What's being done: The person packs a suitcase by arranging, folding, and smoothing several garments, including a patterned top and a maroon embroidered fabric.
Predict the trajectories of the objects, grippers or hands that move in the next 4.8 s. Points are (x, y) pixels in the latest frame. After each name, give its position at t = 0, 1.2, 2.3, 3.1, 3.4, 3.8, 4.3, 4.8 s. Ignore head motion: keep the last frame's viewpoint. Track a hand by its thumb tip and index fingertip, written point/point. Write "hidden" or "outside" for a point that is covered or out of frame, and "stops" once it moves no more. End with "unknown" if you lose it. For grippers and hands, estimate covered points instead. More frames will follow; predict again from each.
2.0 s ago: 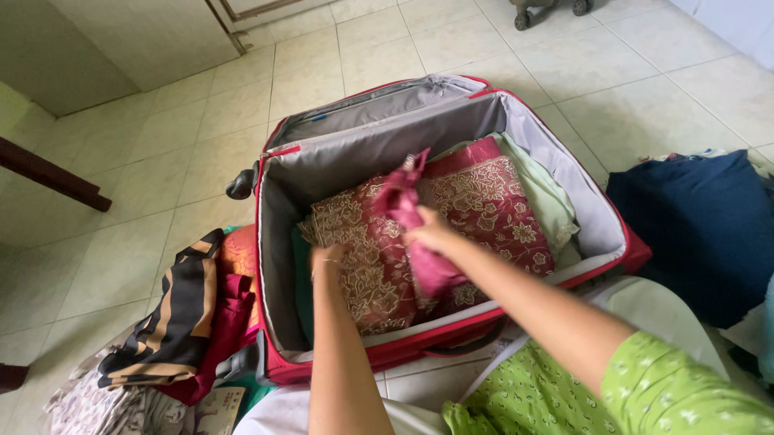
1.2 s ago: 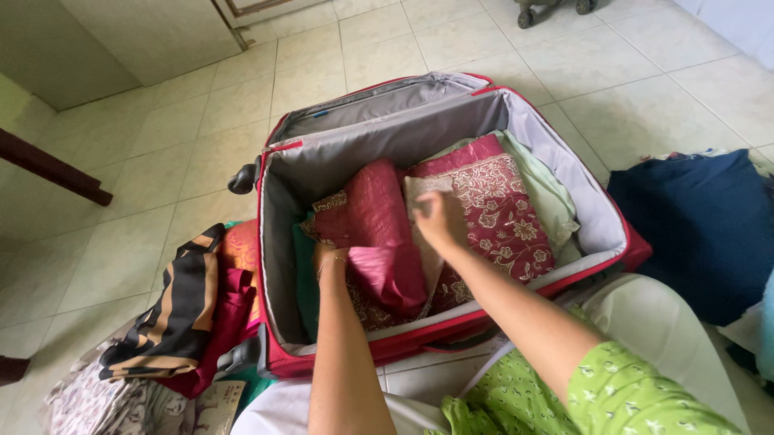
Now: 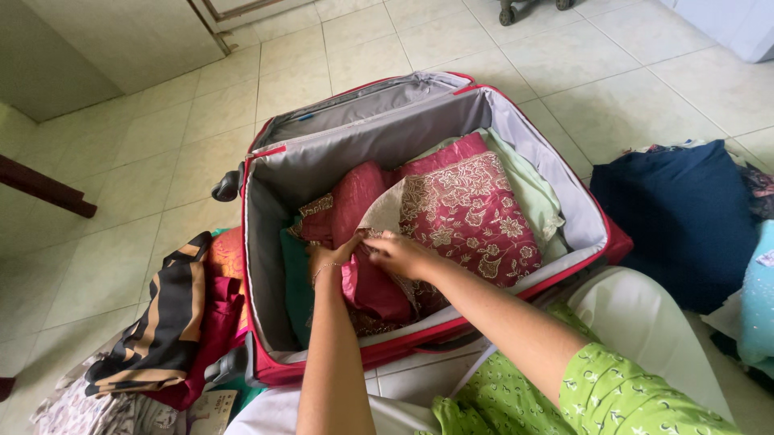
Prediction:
maroon embroidered fabric: (421, 230) (419, 235) (443, 224) (438, 225) (429, 227) stops
left hand: (362, 236)/(303, 250) (362, 236)/(304, 250) (332, 255)/(298, 255) (357, 254)/(320, 231) (362, 250)/(331, 250) (369, 251)/(328, 228) (415, 232)/(397, 216) (411, 245)/(401, 229)
right hand: (371, 256)/(364, 237) (487, 224)/(517, 216) (537, 163)/(549, 151) (487, 210)/(478, 200) (478, 179)/(471, 139) (402, 249)/(419, 210) (420, 239)/(418, 220) (462, 178)/(475, 166)

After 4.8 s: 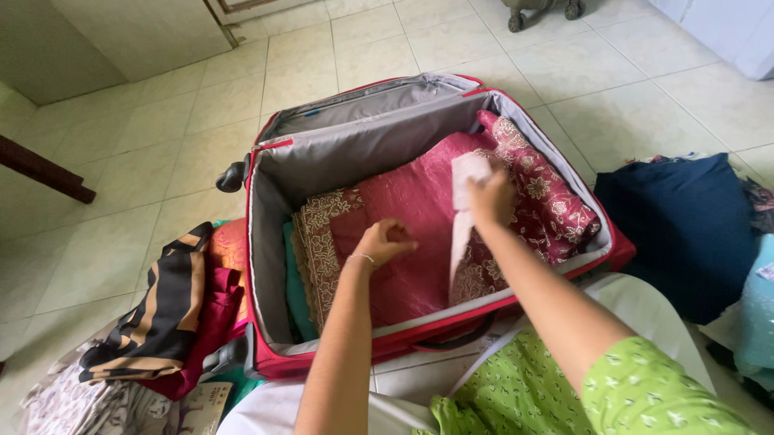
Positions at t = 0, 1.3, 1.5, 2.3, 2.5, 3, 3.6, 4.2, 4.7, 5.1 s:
left hand: (417, 247)/(408, 231) (398, 237)/(366, 216) (396, 240)/(368, 230) (431, 232)/(433, 222) (450, 250)/(457, 249) (394, 231)/(386, 223) (418, 229)/(411, 209) (439, 230)/(411, 188) (392, 223)/(362, 212) (395, 227)/(376, 219)
right hand: (471, 182)/(484, 171) (459, 249)/(446, 217) (460, 249)/(447, 219) (463, 179)/(471, 189) (446, 196)/(488, 161) (449, 218)/(444, 209) (463, 195)/(481, 182) (462, 213)/(491, 193) (468, 209)/(486, 187) (454, 215)/(466, 198)

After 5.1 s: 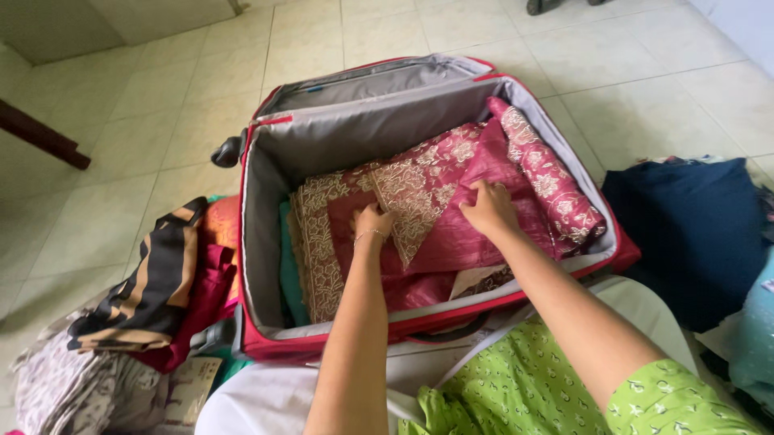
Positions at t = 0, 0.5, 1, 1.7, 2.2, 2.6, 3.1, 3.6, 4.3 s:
left hand: (399, 212)/(379, 203) (405, 199)/(375, 200) (407, 200)/(383, 186) (445, 225)/(454, 207) (394, 218)/(385, 213) (409, 224)/(386, 212) (407, 202)/(392, 199) (445, 234)/(445, 201) (431, 242)/(419, 213)
right hand: (460, 204)/(475, 187) (455, 208)/(462, 197) (450, 207)/(456, 194) (462, 174)/(484, 160) (531, 228)/(521, 213) (482, 208)/(472, 191) (466, 210)/(451, 199) (444, 182)/(466, 162) (453, 204)/(465, 205)

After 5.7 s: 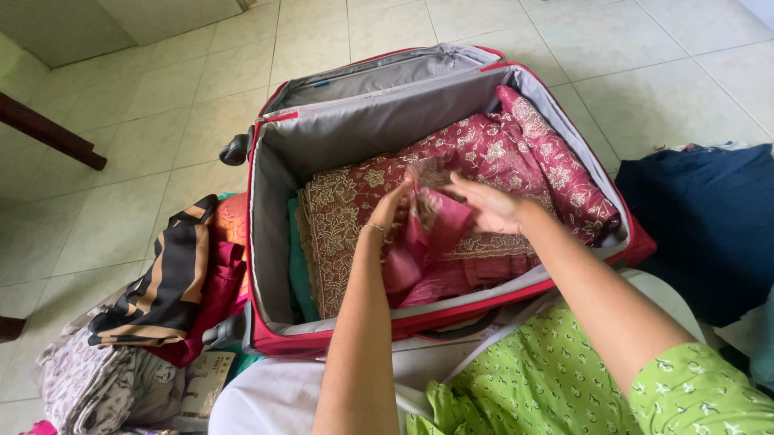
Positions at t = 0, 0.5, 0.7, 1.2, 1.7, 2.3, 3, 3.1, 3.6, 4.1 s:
left hand: (409, 179)/(408, 181) (360, 191)/(348, 192) (349, 177)/(335, 171) (414, 216)/(406, 200) (445, 240)/(428, 187) (404, 195)/(390, 210) (396, 169)/(377, 158) (427, 190)/(402, 162) (421, 209)/(408, 176) (370, 175)/(361, 169)
right hand: (454, 176)/(436, 197) (471, 181)/(470, 191) (499, 180)/(499, 176) (491, 196)/(521, 190) (477, 174)/(462, 173) (499, 180)/(508, 171) (492, 175)/(515, 174) (485, 159)/(495, 167) (486, 145)/(480, 139) (490, 200)/(517, 173)

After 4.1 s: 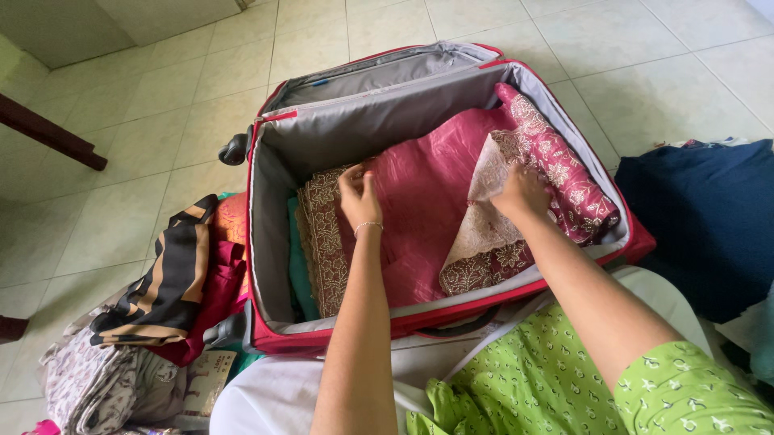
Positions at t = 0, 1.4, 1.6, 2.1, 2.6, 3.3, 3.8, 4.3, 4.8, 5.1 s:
maroon embroidered fabric: (447, 209) (450, 211) (450, 210) (450, 209) (441, 212) (431, 208) (396, 221) (387, 223) stops
left hand: (369, 174)/(359, 168) (395, 224)/(401, 189) (415, 228)/(396, 194) (427, 245)/(388, 188) (402, 221)/(365, 186) (409, 209)/(388, 192) (355, 180)/(356, 203) (326, 204)/(303, 188) (379, 219)/(357, 193) (382, 220)/(352, 193)
right hand: (489, 199)/(516, 171) (481, 212)/(486, 188) (466, 233)/(488, 184) (468, 222)/(481, 183) (544, 175)/(559, 135) (484, 151)/(481, 155) (368, 237)/(382, 228) (368, 225)/(366, 204) (364, 304)/(350, 269) (377, 274)/(380, 267)

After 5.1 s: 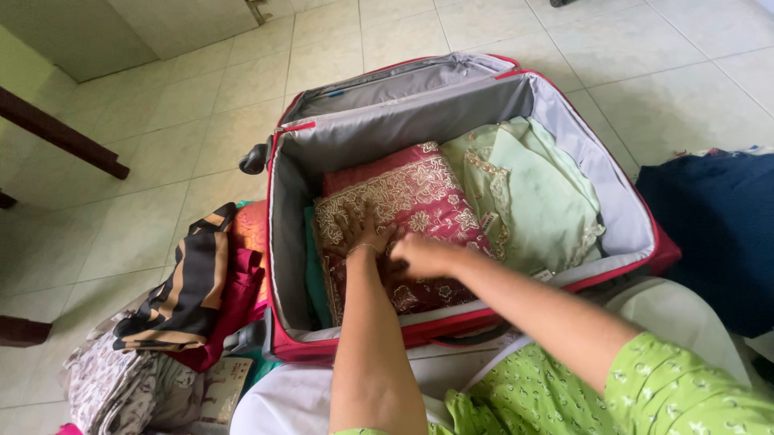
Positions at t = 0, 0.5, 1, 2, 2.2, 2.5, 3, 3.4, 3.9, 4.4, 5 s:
maroon embroidered fabric: (405, 230) (403, 231) (403, 231) (403, 237) (403, 237) (418, 228) (545, 104) (424, 197) (427, 224) (426, 231) (428, 234)
left hand: (397, 227)/(367, 200) (393, 221)/(364, 200) (392, 219)/(363, 199) (369, 216)/(332, 206) (370, 219)/(333, 209) (367, 196)/(348, 199) (332, 202)/(352, 197) (308, 214)/(328, 224) (367, 211)/(330, 235) (447, 250)/(432, 194) (418, 234)/(431, 208)
right hand: (394, 280)/(397, 274) (438, 216)/(469, 208) (433, 219)/(470, 205) (430, 220)/(461, 206) (424, 217)/(455, 203) (433, 191)/(427, 185) (551, 38)/(561, 20) (428, 265)/(421, 261) (431, 300)/(425, 281) (436, 313)/(410, 282) (423, 314)/(407, 278)

